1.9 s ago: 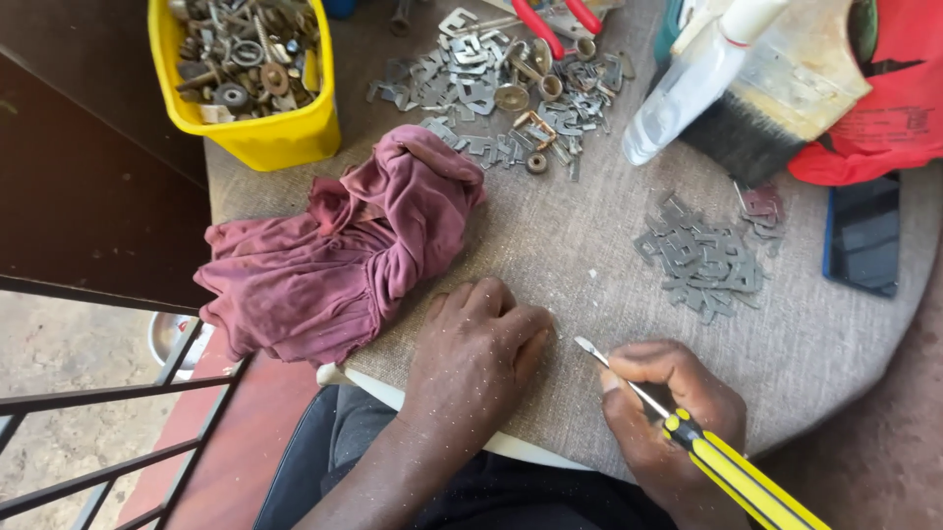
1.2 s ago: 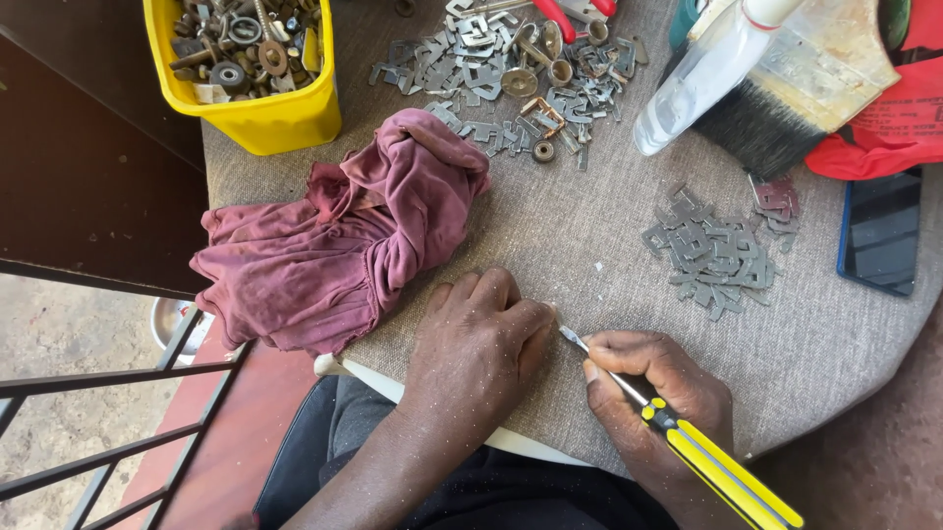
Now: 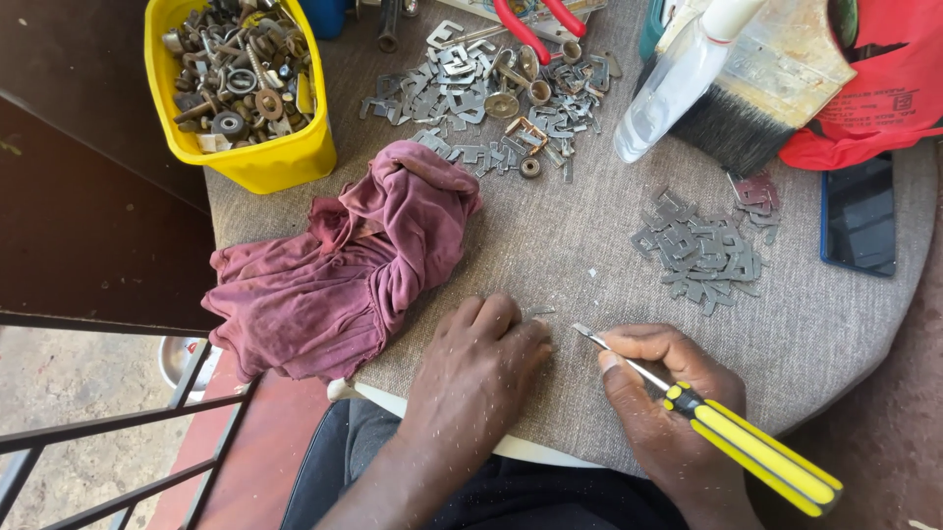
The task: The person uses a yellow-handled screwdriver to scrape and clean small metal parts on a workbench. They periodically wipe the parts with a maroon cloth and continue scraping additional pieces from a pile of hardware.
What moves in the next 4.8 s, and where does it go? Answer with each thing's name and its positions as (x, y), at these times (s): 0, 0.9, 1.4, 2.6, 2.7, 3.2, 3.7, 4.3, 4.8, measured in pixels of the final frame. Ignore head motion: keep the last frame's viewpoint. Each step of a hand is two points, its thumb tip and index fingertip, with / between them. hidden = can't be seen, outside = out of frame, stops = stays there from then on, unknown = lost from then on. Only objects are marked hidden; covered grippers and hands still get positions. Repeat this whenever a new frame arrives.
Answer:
yellow-handled screwdriver: (704, 417) (658, 403) (653, 398) (652, 410) (650, 407) (648, 403) (720, 387) (682, 382) (670, 374)
small notched metal plate: (542, 314) (550, 317) (554, 319) (556, 323) (556, 322) (556, 322) (538, 346) (542, 339) (540, 331)
left hand: (550, 347)/(542, 333) (550, 340)/(543, 338) (553, 341)/(546, 340) (550, 343)/(544, 341) (552, 346)/(545, 348) (552, 341)/(543, 348) (523, 342)/(530, 333) (539, 339)/(531, 333) (536, 342)/(531, 329)
right hand: (605, 358)/(604, 350) (576, 343)/(579, 332) (576, 338)/(580, 329) (577, 342)/(581, 334) (577, 342)/(580, 335) (573, 341)/(578, 332) (612, 349)/(616, 343) (585, 350)/(582, 341) (577, 344)/(574, 330)

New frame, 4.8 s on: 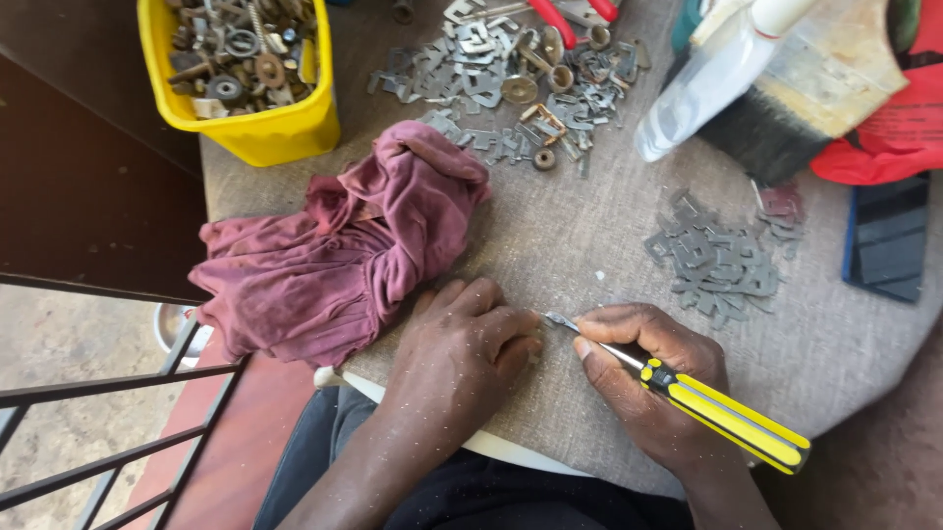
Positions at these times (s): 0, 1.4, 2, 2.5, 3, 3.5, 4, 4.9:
yellow-handled screwdriver: (676, 387) (697, 400) (703, 398) (585, 451) (606, 374) (609, 390) stops
maroon cloth: (345, 252) (345, 252) (345, 252) (345, 252) (345, 252) (345, 252) (372, 248) (361, 272)
small notched metal plate: (542, 330) (532, 335) (557, 307) (531, 294) (516, 289) (573, 324) (528, 239) (478, 264)
left hand: (537, 340)/(533, 326) (529, 334)/(519, 332) (548, 327)/(540, 317) (511, 312)/(515, 262) (496, 306)/(503, 273) (552, 338)/(559, 328) (399, 250)/(397, 235) (455, 238)/(455, 262)
right hand: (580, 347)/(578, 332) (586, 360)/(586, 355) (622, 330)/(631, 329) (598, 357)/(585, 343) (589, 391)/(586, 351) (587, 330)/(576, 317) (537, 240)/(534, 251) (486, 272)/(473, 256)

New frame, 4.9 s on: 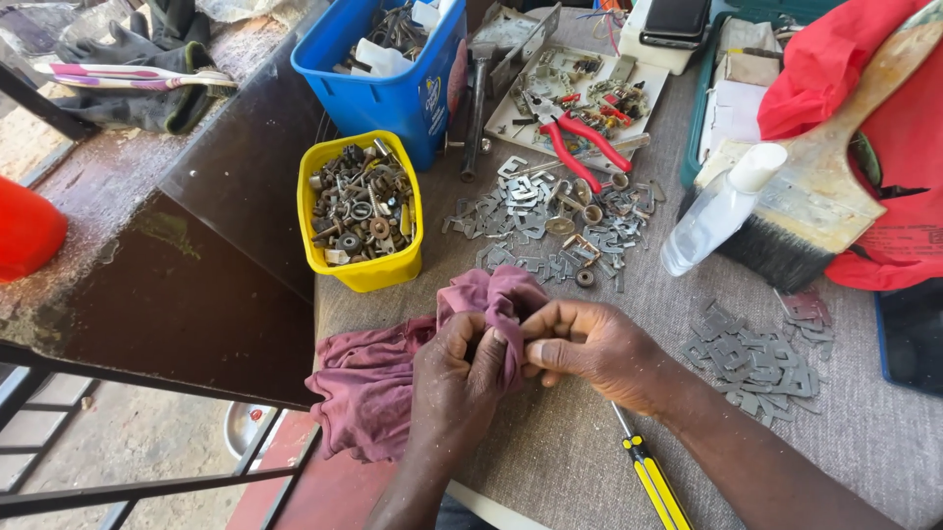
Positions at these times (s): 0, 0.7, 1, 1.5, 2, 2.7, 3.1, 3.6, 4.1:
maroon cloth: (424, 359) (427, 357) (433, 355) (435, 354) (433, 353) (428, 348) (430, 344) (424, 352) (457, 329)
small notched metal plate: (522, 347) (525, 345) (525, 340) (546, 330) (542, 330) (510, 313) (511, 315) (575, 312) (823, 322)
left hand: (504, 327)/(504, 346) (500, 318)/(509, 328) (520, 339)/(526, 315) (497, 319)/(508, 291) (495, 321)/(504, 319) (500, 326)/(498, 312) (497, 324)/(502, 291) (478, 327)/(476, 284) (448, 294)/(425, 260)
right hand: (528, 354)/(518, 341) (532, 357)/(526, 342) (533, 344)/(521, 339) (549, 328)/(549, 323) (547, 331)/(549, 323) (527, 338)/(533, 329) (531, 326)/(532, 308) (585, 313)/(584, 312) (852, 343)/(835, 321)

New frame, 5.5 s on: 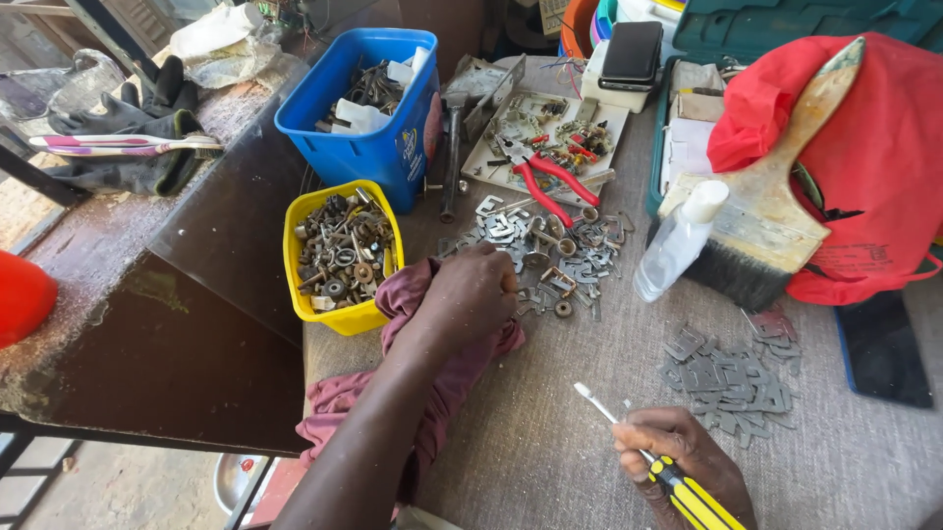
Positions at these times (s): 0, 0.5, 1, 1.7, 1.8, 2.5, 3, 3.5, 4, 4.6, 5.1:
yellow-handled screwdriver: (672, 480) (717, 483) (696, 475) (711, 474) (708, 478) (706, 497) (656, 529) outside (655, 519) (646, 497) (644, 494)
small notched metal plate: hidden (572, 395) (546, 416) (546, 424) (547, 431) (533, 413) (534, 418) (533, 416) (537, 416) stops
left hand: (498, 292)/(502, 297) (561, 399)/(571, 384) (523, 419)/(529, 419) (534, 429)/(560, 412) (548, 426)/(549, 414) (552, 436)/(537, 441) (546, 436)/(541, 447) (540, 425)/(539, 433) (544, 428)/(539, 437) (545, 429)/(541, 436) (552, 433)/(546, 435)
right hand: (627, 459)/(617, 435) (650, 463)/(670, 455) (609, 460)/(626, 456) (627, 437)/(628, 413) (625, 439)/(616, 422) (609, 452)/(625, 456) (580, 472)/(586, 466) (577, 466)/(578, 456) (581, 462)/(577, 455) (576, 448)/(574, 439) (578, 445)/(577, 438)

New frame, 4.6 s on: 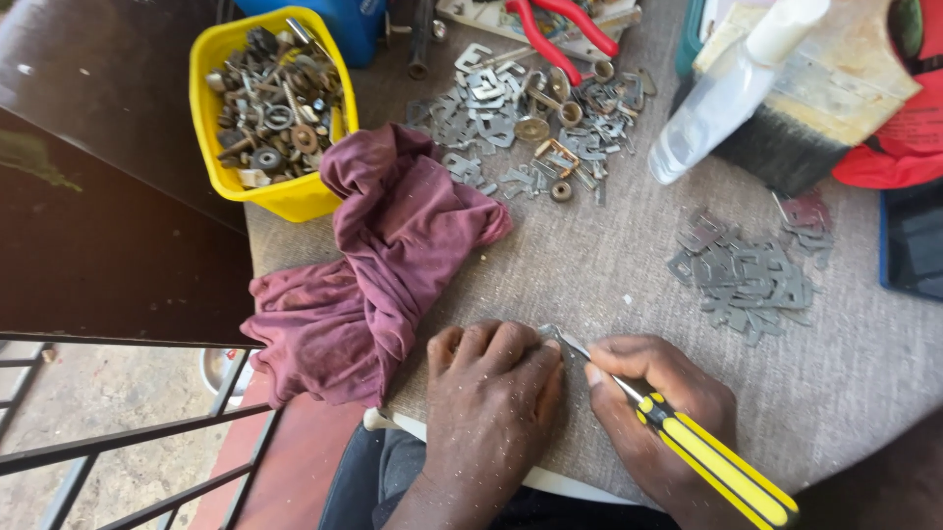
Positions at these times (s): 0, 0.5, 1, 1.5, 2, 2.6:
yellow-handled screwdriver: (667, 423) (667, 422) (780, 435) (822, 449) (719, 481) (705, 465)
small notched metal plate: (551, 339) (556, 338) (560, 372) (591, 361) (588, 354) (587, 351)
left hand: (559, 353)/(553, 359) (567, 358)/(559, 359) (528, 358)/(564, 347) (570, 380)/(567, 375) (570, 352)/(555, 373) (588, 360)/(560, 383)
right hand: (595, 373)/(593, 363) (598, 371)/(598, 363) (673, 377)/(677, 368) (689, 385)/(690, 376) (628, 410)/(633, 401) (624, 403)/(624, 392)

